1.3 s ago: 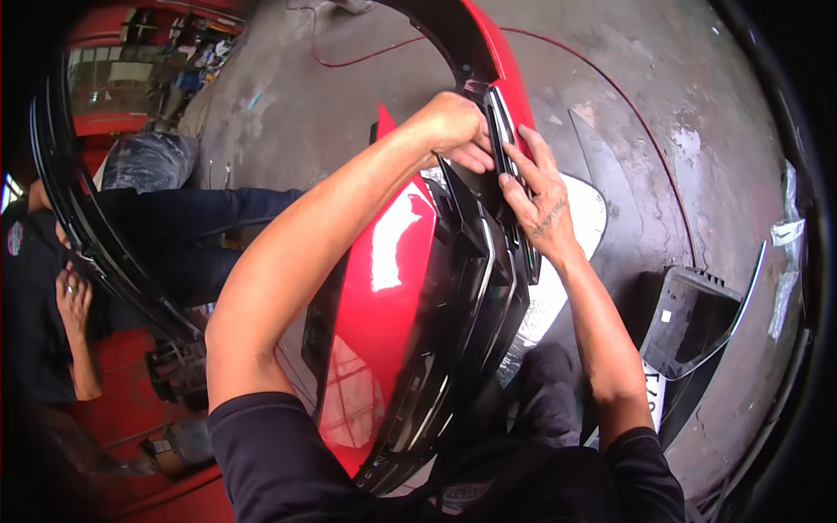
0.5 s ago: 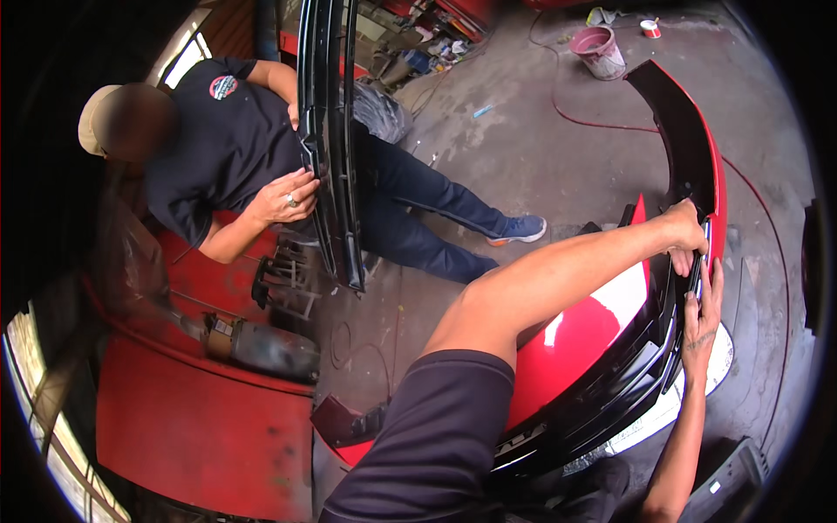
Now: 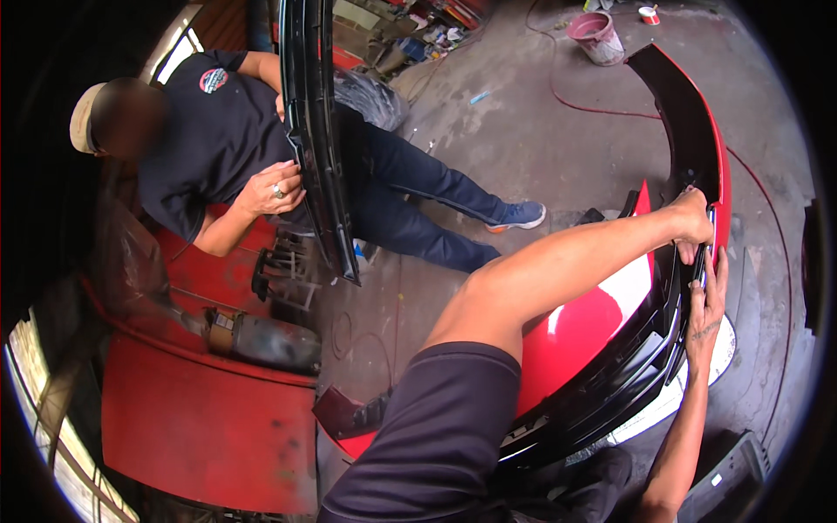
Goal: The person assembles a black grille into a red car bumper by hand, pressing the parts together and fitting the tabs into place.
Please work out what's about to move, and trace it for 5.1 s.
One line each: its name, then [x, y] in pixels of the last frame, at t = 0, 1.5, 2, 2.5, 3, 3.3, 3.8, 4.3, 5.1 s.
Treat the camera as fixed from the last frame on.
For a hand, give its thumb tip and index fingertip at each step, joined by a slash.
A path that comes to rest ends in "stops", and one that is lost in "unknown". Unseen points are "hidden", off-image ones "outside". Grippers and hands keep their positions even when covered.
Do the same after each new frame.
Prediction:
black grille with red top panel: [602, 373] [587, 381] [566, 388] [527, 433] [494, 447] stops
red car bumper: [677, 346] [645, 413] [639, 406] [623, 427] [569, 466] [551, 474] [545, 481] [546, 477] [551, 476]
left hand: [704, 243]/[695, 245] [703, 229]/[689, 226] [654, 208]/[646, 168] [530, 382]/[536, 317] [499, 405]/[508, 346] [499, 393]/[509, 336] [489, 384]/[506, 330] [492, 389]/[505, 331] [492, 392]/[504, 331]
right hand: [699, 283]/[709, 249] [682, 320]/[689, 287] [666, 354]/[681, 320] [653, 350]/[642, 316] [655, 343]/[627, 313] [646, 336]/[624, 308] [642, 328]/[618, 300] [629, 348]/[597, 321] [625, 351]/[593, 326]

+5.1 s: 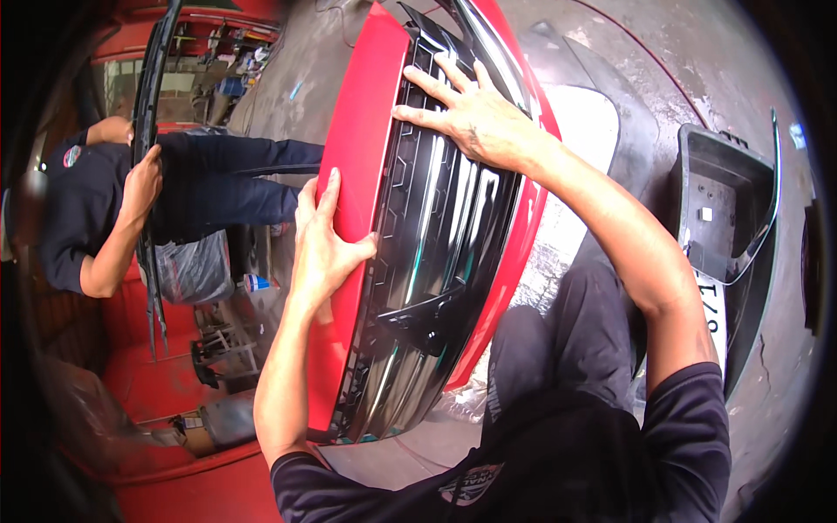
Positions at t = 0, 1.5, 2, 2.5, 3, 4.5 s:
black grille with red top panel: [408, 288] [429, 263] [409, 271] [405, 280] [414, 304] [428, 256]
red car bumper: [502, 288] [504, 304] [491, 311] [484, 327] [471, 356] [493, 312]
left hand: [366, 238]/[330, 169] [398, 336]/[389, 326] [382, 322]/[385, 317] [383, 346]/[373, 336] [349, 424]/[342, 419] [359, 369]/[339, 354]
right hand: [455, 115]/[398, 107] [488, 89]/[467, 53] [490, 226]/[513, 213] [492, 235]/[508, 207] [492, 252]/[506, 231] [480, 259]/[511, 218]

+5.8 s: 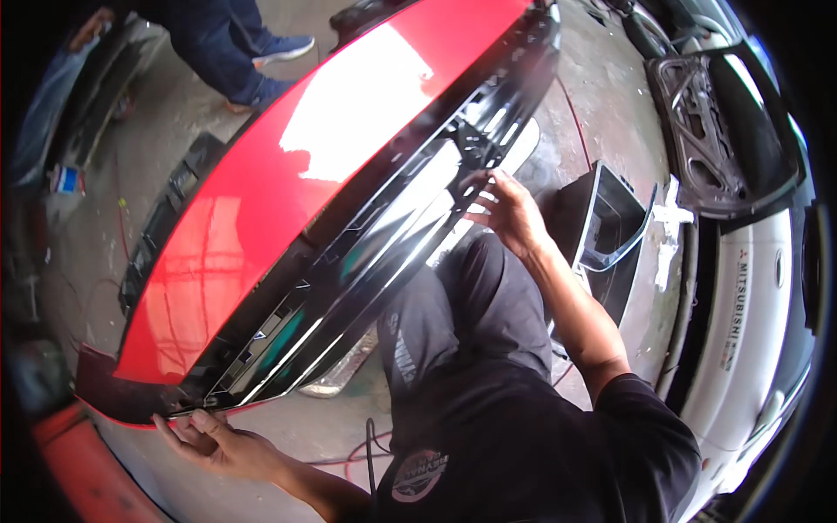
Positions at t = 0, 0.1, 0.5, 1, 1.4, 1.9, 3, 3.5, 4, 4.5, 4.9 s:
black grille with red top panel: [412, 177] [413, 166] [397, 145] [408, 148] [414, 152] [422, 145] [396, 157] [399, 142] [401, 153] [400, 154] [385, 167]
red car bumper: [255, 403] [268, 406] [434, 234] [461, 241] [459, 246] [454, 256] [437, 277] [445, 266] [450, 259] [446, 267] [441, 269]
left hand: [192, 410]/[159, 413] [190, 406]/[155, 409] [207, 323]/[165, 304] [288, 154]/[250, 78] [332, 93]/[311, 85] [353, 58]/[331, 82] [311, 24]/[300, 70] [312, 29]/[302, 73] [321, 26]/[313, 64] [318, 25]/[313, 64] [340, 26]/[325, 54]
right hand: [499, 173]/[480, 175] [492, 168]/[473, 170] [470, 165]/[497, 151] [456, 159]/[477, 125] [456, 163]/[502, 126] [441, 171]/[473, 118] [430, 166]/[463, 113] [429, 168]/[463, 114] [447, 176]/[458, 127] [426, 184]/[453, 125] [433, 178]/[456, 125]

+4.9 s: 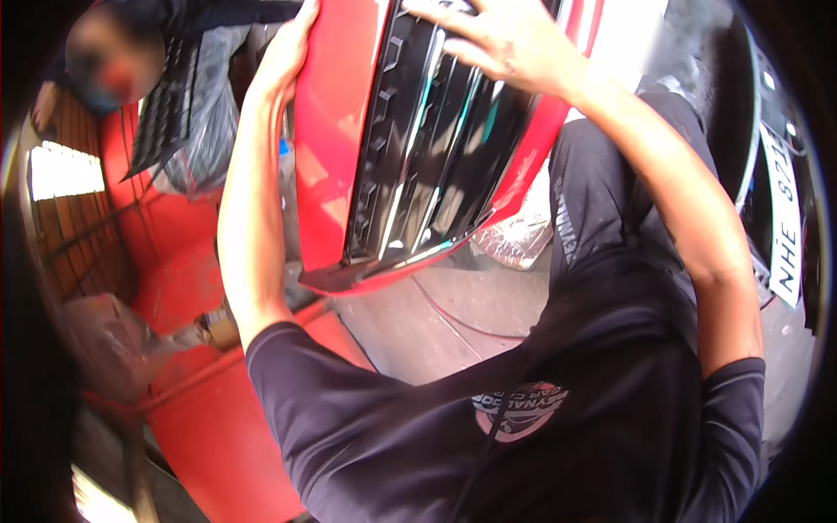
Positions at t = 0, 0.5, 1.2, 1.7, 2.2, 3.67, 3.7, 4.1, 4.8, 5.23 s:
black grille with red top panel: [432, 52] [411, 101] [438, 39] [445, 27] [417, 76] [431, 119] [435, 121] [426, 99] [508, 70] [534, 48]
red car bumper: [547, 124] [526, 131] [562, 104] [561, 106] [552, 149] [511, 178] [510, 187] [486, 224] [342, 271] [342, 271]
left hand: outside/[344, 6] [322, 43]/[340, 37] [320, 133]/[322, 125] [324, 117]/[323, 110] [320, 210]/[285, 208] [430, 237]/[406, 231] [430, 237]/[406, 231] [426, 241]/[402, 232] [315, 200]/[296, 182] [306, 97]/[312, 74]
right hand: [457, 44]/outside [462, 40]/outside [458, 48]/[418, 11] [458, 54]/[420, 14] [452, 38]/outside [491, 170]/[517, 125] [492, 169]/[519, 125] [498, 117]/[519, 95] [541, 115]/[577, 75] [553, 93]/[563, 76]

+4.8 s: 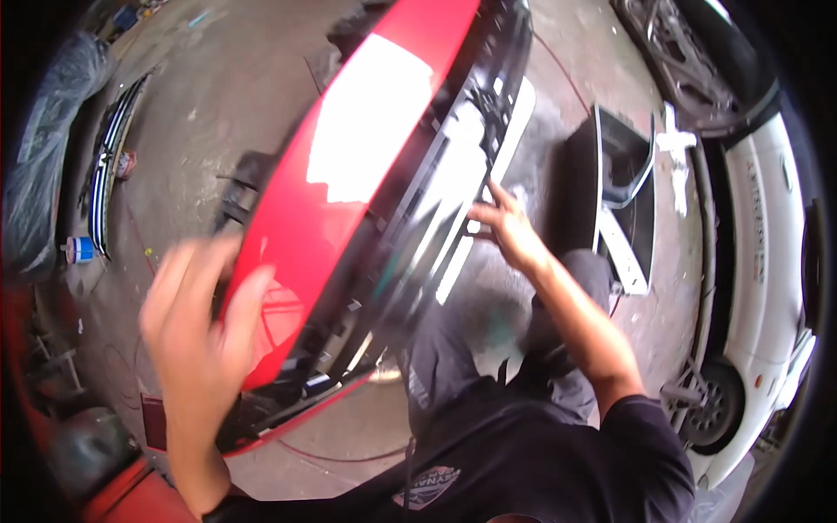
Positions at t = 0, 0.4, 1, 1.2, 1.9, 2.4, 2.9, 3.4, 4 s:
black grille with red top panel: [432, 170] [465, 153] [457, 178] [446, 173] [470, 130] [477, 132] [473, 129] [460, 130] [470, 126]
red car bumper: [340, 395] [340, 395] [462, 198] [487, 157] [531, 83] [512, 133] [510, 136] [511, 138] [519, 140]
left hand: [267, 279]/[240, 238] [270, 120]/[264, 102] [320, 72]/[329, 99] [355, 66]/[344, 55] [392, 100]/[386, 109] [400, 119]/[404, 112] [411, 121]/[415, 116] [408, 130]/[404, 124] [408, 122]/[408, 121]
right hand: [473, 209]/[485, 179] [493, 189]/[481, 178] [497, 174]/[498, 175] [498, 166]/[510, 160] [492, 134]/[516, 119] [474, 135]/[509, 114] [470, 136]/[507, 115] [465, 144]/[494, 134] [484, 139]/[504, 130]

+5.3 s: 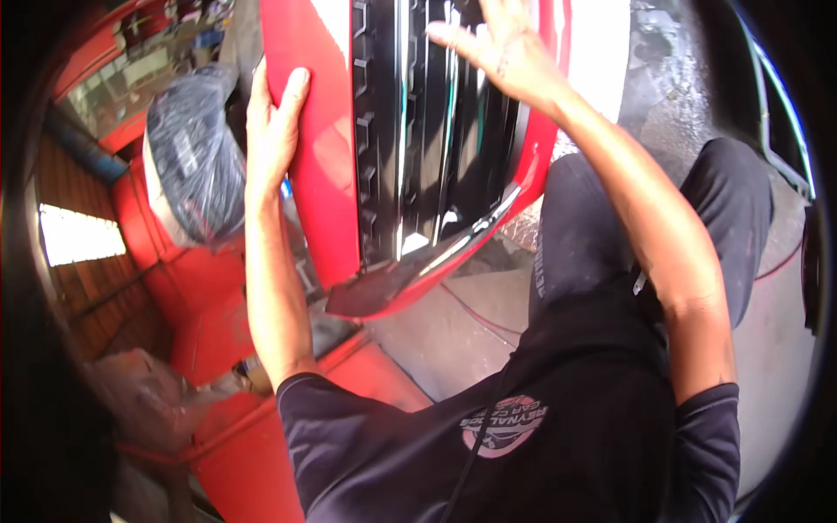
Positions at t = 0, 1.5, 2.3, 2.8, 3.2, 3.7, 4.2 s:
black grille with red top panel: [418, 72] [425, 108] outside outside outside outside outside
red car bumper: [549, 111] [560, 125] [574, 45] [573, 34] [577, 25] [565, 23] [572, 26]
left hand: [305, 69]/[289, 47] [295, 176]/[309, 169] [293, 40]/[300, 38] [293, 34]/[304, 38] outside outside outside
right hand: [438, 31]/outside [402, 203]/[402, 127] [418, 33]/outside [409, 36]/outside outside outside outside

